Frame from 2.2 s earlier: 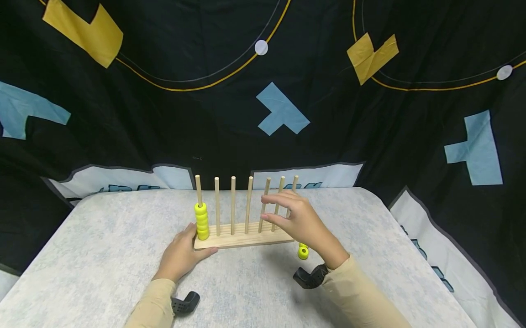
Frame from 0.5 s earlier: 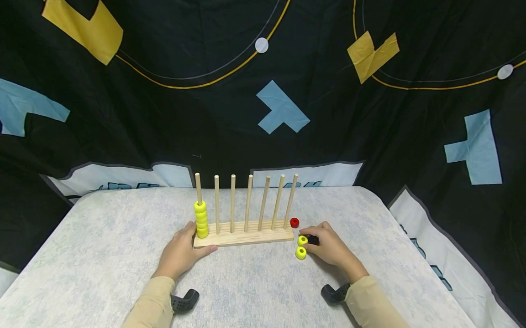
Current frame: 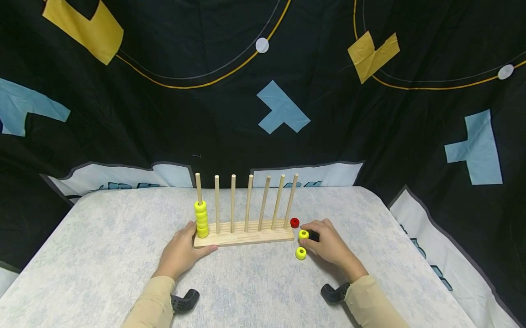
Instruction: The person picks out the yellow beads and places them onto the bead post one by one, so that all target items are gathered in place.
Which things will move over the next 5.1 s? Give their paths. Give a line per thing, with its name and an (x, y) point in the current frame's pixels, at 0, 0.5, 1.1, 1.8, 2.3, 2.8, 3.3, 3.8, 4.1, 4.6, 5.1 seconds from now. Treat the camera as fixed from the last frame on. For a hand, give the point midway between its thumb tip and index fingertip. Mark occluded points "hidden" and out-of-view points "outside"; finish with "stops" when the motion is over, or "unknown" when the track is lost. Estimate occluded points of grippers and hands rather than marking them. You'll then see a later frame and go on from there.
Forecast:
yellow bead: (303, 234) (308, 211) (315, 181) (297, 162) (265, 157) (237, 160) (208, 165) (197, 171) (198, 174) stops
right hand: (293, 233) (298, 210) (304, 180) (287, 163) (254, 158) (227, 162) (200, 166) (190, 172) (191, 175) (192, 178) (194, 179)

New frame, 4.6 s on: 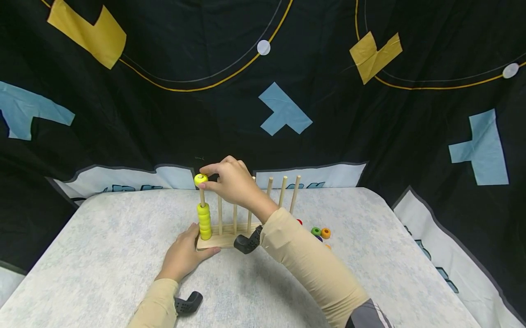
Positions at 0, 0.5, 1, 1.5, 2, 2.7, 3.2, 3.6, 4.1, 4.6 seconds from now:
yellow bead: (201, 179) (201, 180) (202, 201) stops
yellow bead: (304, 256) (304, 256) (304, 256) (304, 256) (304, 256) (304, 256) (304, 256) (304, 255) (304, 255) (307, 240)
right hand: (195, 180) (197, 181) (200, 179) (204, 176) (223, 195) (270, 222) (289, 241) (291, 252) (293, 255) (294, 239)

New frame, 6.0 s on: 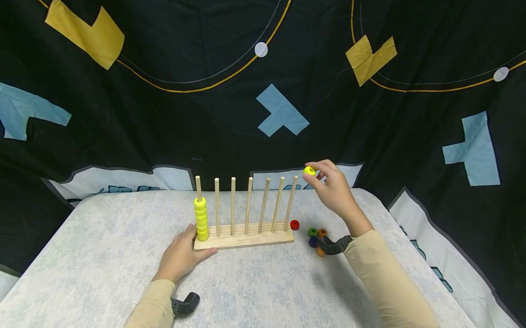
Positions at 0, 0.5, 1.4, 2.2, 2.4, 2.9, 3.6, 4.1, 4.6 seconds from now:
yellow bead: (309, 171) (287, 161) (231, 164) (198, 173) (196, 174) (198, 179) (198, 183) (199, 183) (199, 196)
right hand: (297, 171) (276, 162) (221, 168) (189, 175) (188, 177) (190, 180) (192, 183) (194, 183) (196, 180)

